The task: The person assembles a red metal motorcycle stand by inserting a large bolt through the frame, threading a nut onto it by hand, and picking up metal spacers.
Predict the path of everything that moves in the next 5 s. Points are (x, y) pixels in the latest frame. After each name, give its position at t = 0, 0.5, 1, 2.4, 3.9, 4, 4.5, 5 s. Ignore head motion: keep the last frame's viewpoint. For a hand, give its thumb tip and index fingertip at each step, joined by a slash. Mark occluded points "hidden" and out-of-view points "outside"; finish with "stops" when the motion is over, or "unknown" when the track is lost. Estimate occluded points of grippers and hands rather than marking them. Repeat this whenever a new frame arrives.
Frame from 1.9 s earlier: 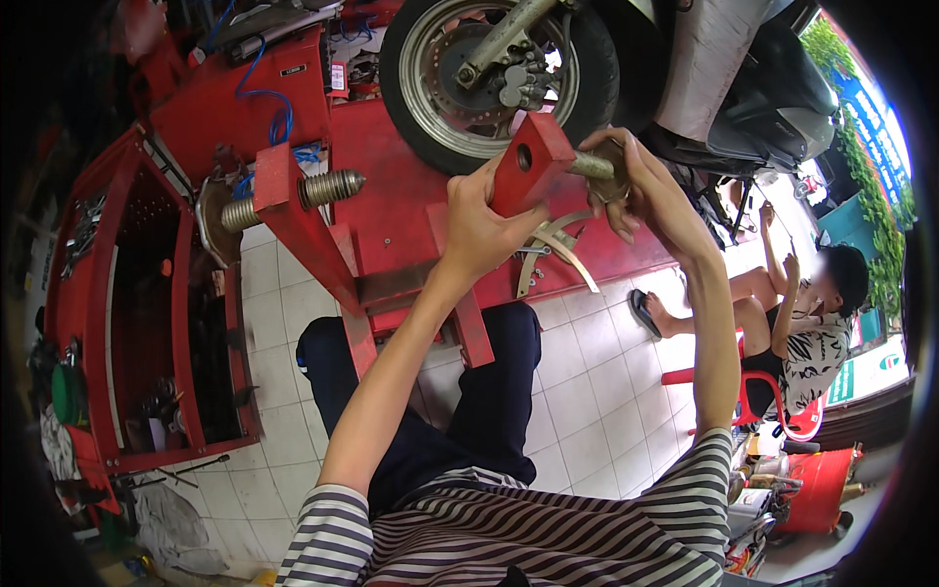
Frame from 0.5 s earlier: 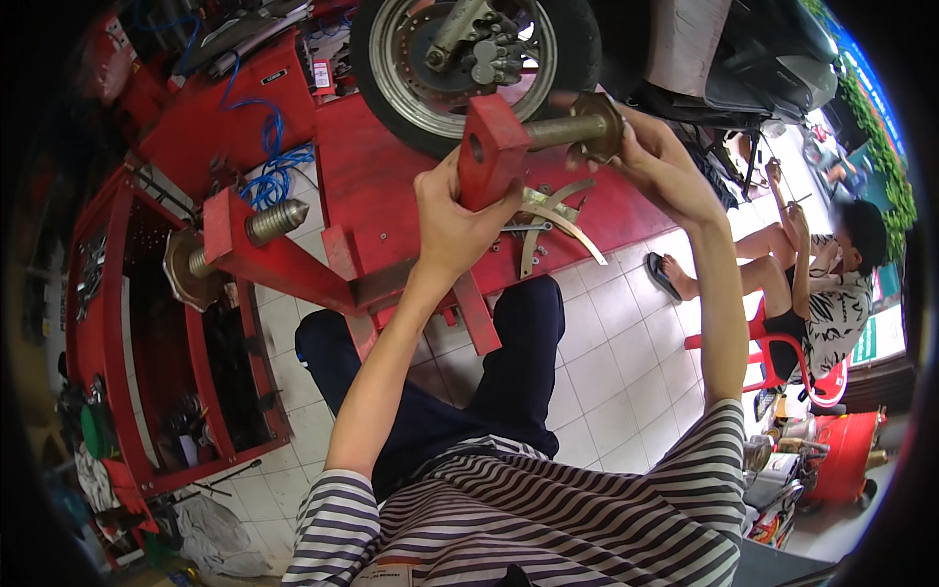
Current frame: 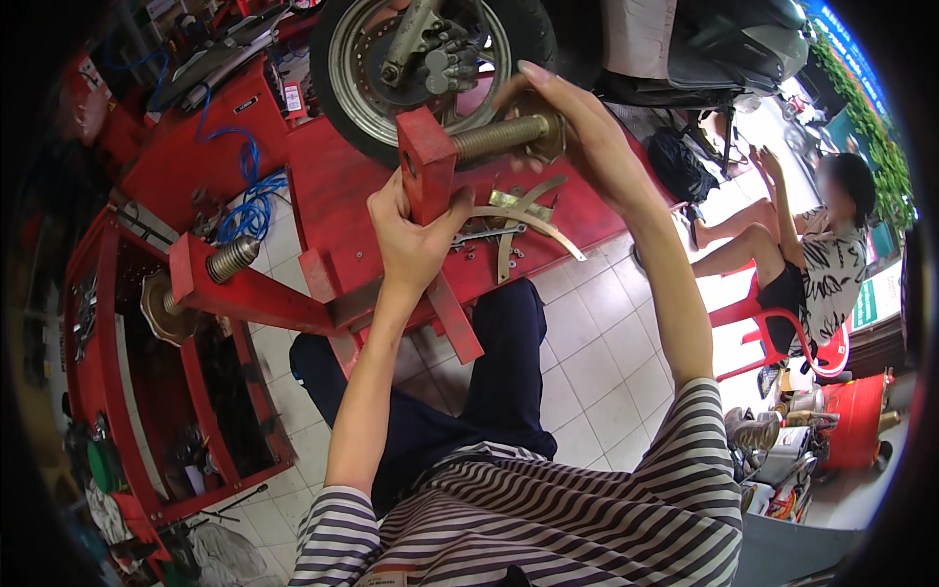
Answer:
red metal motorcycle stand: (361, 304) (360, 306) (358, 305) (359, 299) (357, 302) (353, 301) (349, 270) (349, 271)
large threaded bolt with flanged head: (514, 135) (511, 133) (513, 136) (531, 127) (521, 114) (521, 109) (491, 108) (491, 107)
left hand: (467, 193)/(448, 187) (466, 191)/(448, 183) (464, 193)/(445, 186) (482, 200)/(459, 152) (469, 179)/(454, 164) (470, 175)/(455, 162) (444, 164)/(431, 164) (446, 162)/(432, 160)
right hand: (537, 70)/(508, 117) (542, 56)/(497, 93) (547, 105)/(524, 150) (553, 129)/(523, 94) (545, 112)/(517, 82) (529, 129)/(515, 76) (513, 121)/(507, 75) (534, 113)/(522, 64)

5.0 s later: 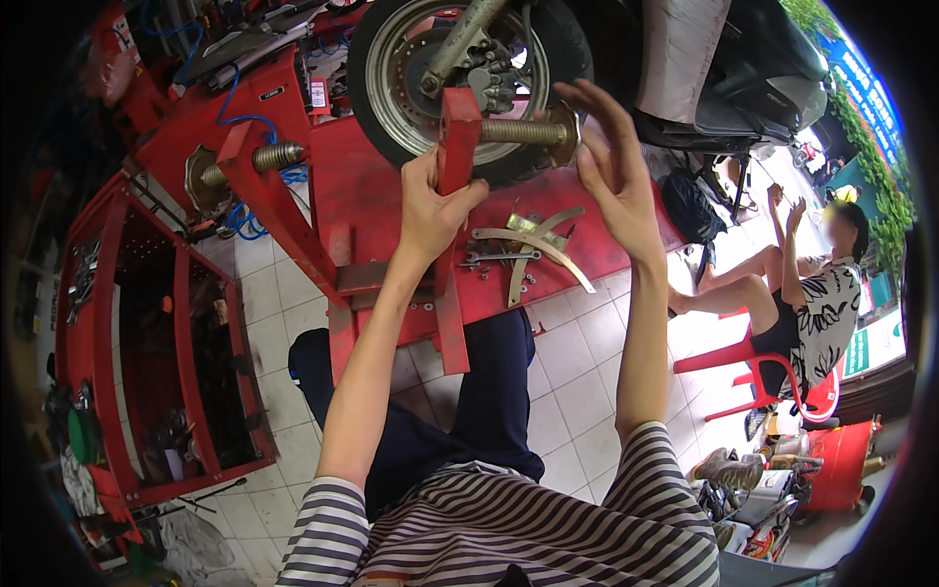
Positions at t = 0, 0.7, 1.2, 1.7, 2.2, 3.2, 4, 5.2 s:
red metal motorcycle stand: (370, 277) (367, 278) (404, 289) (400, 291) (368, 280) (362, 281) (364, 283) (387, 291)
right hand: (575, 146)/(569, 96) (555, 154)/(562, 98) (542, 156)/(554, 98) (548, 127)/(538, 105) (556, 158)/(556, 103) (556, 150)/(558, 96) (577, 117)/(544, 96) (531, 148)/(556, 126)

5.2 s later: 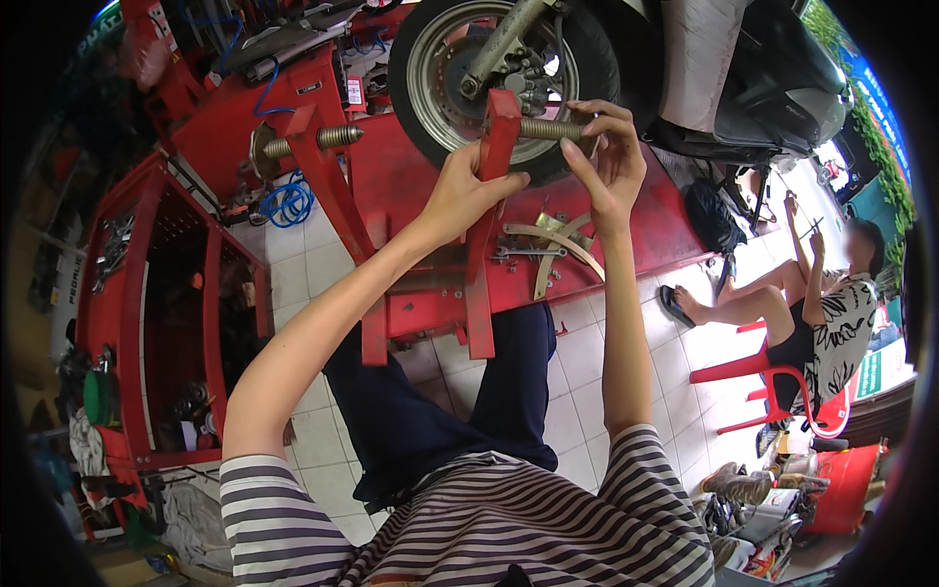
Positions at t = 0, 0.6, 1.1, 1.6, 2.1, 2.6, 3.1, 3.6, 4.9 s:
red metal motorcycle stand: (425, 271) (425, 272) (403, 259) stops
right hand: (563, 147)/(585, 128) (565, 149)/(587, 133) (559, 164)/(577, 118) (577, 122)/(565, 114) (577, 142)/(571, 108) (566, 156)/(564, 116) (573, 147)/(572, 112) (569, 157)/(578, 106) (572, 143)/(569, 113)

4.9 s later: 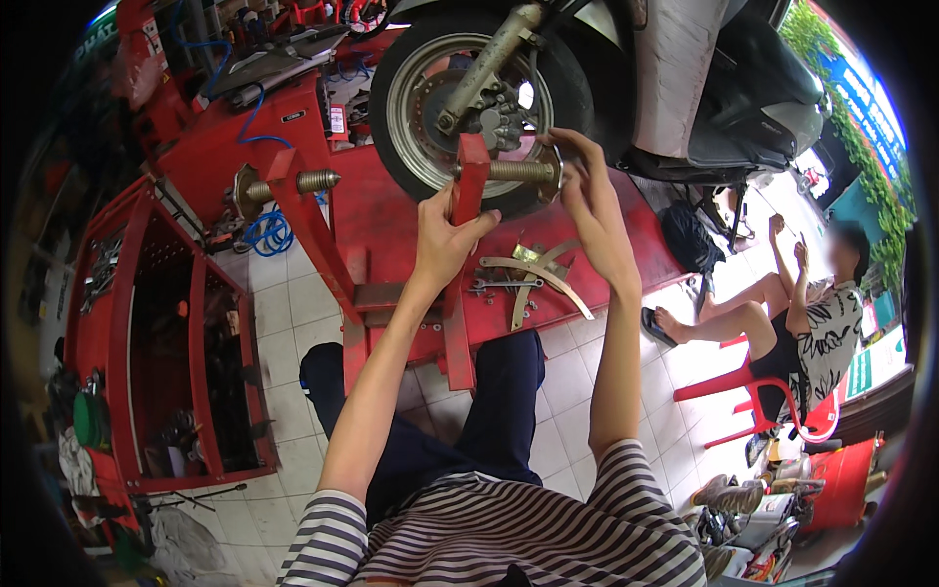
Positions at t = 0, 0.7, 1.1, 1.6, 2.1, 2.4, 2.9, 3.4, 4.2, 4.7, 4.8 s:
large threaded bolt with flanged head: (528, 172) (511, 170) (519, 171) (522, 171) (508, 169) (516, 168) (516, 171) (514, 170) (503, 168) stops
left hand: (494, 213)/(484, 202) (483, 210)/(468, 209) (486, 210)/(467, 212) (486, 208)/(467, 211) (486, 208)/(466, 211) (486, 208)/(467, 211) (491, 211)/(474, 210) (492, 212)/(476, 209) (484, 207)/(469, 210) stops
right hand: (542, 182)/(540, 152) (535, 177)/(531, 153) (531, 193)/(539, 150) (533, 194)/(546, 145) (535, 168)/(534, 151) (540, 178)/(540, 152) (545, 173)/(538, 149) (538, 180)/(538, 147) (535, 150)/(520, 146) (521, 138)/(491, 153) (522, 136)/(489, 143)

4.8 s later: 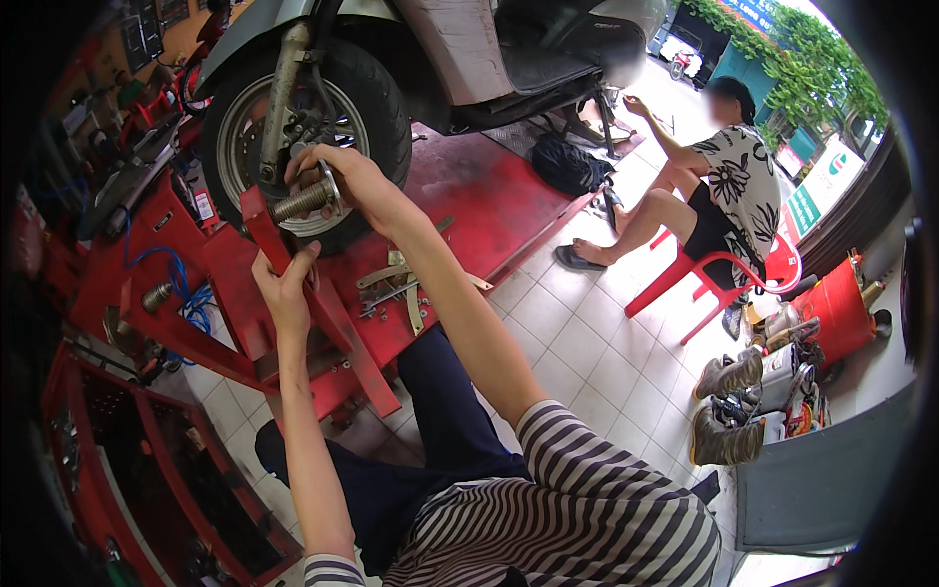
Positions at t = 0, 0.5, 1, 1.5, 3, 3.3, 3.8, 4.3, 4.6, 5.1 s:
large threaded bolt with flanged head: (305, 198) (303, 200) (302, 201) (312, 197) (321, 191) (309, 199) (306, 198) (327, 187) (301, 201) (307, 199)
left hand: (310, 242)/(299, 251) (317, 243)/(304, 249) (318, 243)/(305, 247) (317, 243)/(306, 242) (320, 240)/(307, 240) (322, 242)/(309, 238) (321, 242)/(310, 235) (321, 240)/(309, 238) (320, 242)/(309, 234) (321, 242)/(304, 252)
right hand: (313, 159)/(290, 182) (334, 223)/(321, 161) (321, 191)/(314, 166) (323, 164)/(313, 179) (335, 179)/(319, 201) (351, 195)/(352, 150) (314, 164)/(313, 178) (332, 219)/(326, 222) (345, 169)/(340, 139) (318, 152)/(330, 178)

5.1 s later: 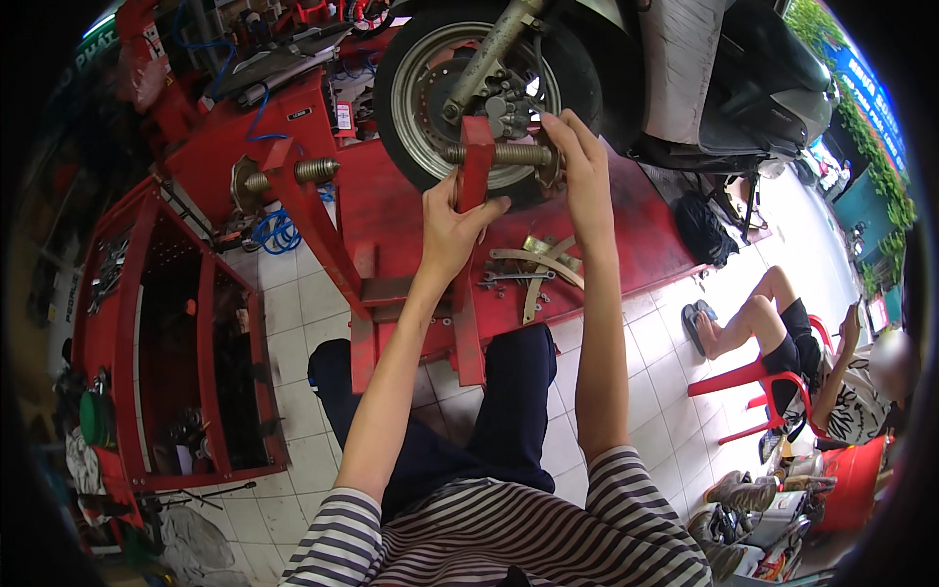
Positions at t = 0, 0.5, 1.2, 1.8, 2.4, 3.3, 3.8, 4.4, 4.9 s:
left hand: (503, 199)/(483, 201) (505, 200)/(491, 187) (506, 200)/(484, 204) (505, 199)/(495, 184) (507, 197)/(489, 193) (507, 199)/(492, 186) (511, 198)/(498, 183) (513, 199)/(494, 174) (499, 226)/(489, 221)
right hand: (549, 118)/(546, 146) (517, 160)/(494, 174) (559, 151)/(538, 144) (554, 119)/(532, 126) (540, 174)/(529, 158) (548, 139)/(532, 132) (550, 121)/(537, 131) (519, 169)/(551, 133) (525, 166)/(553, 128)

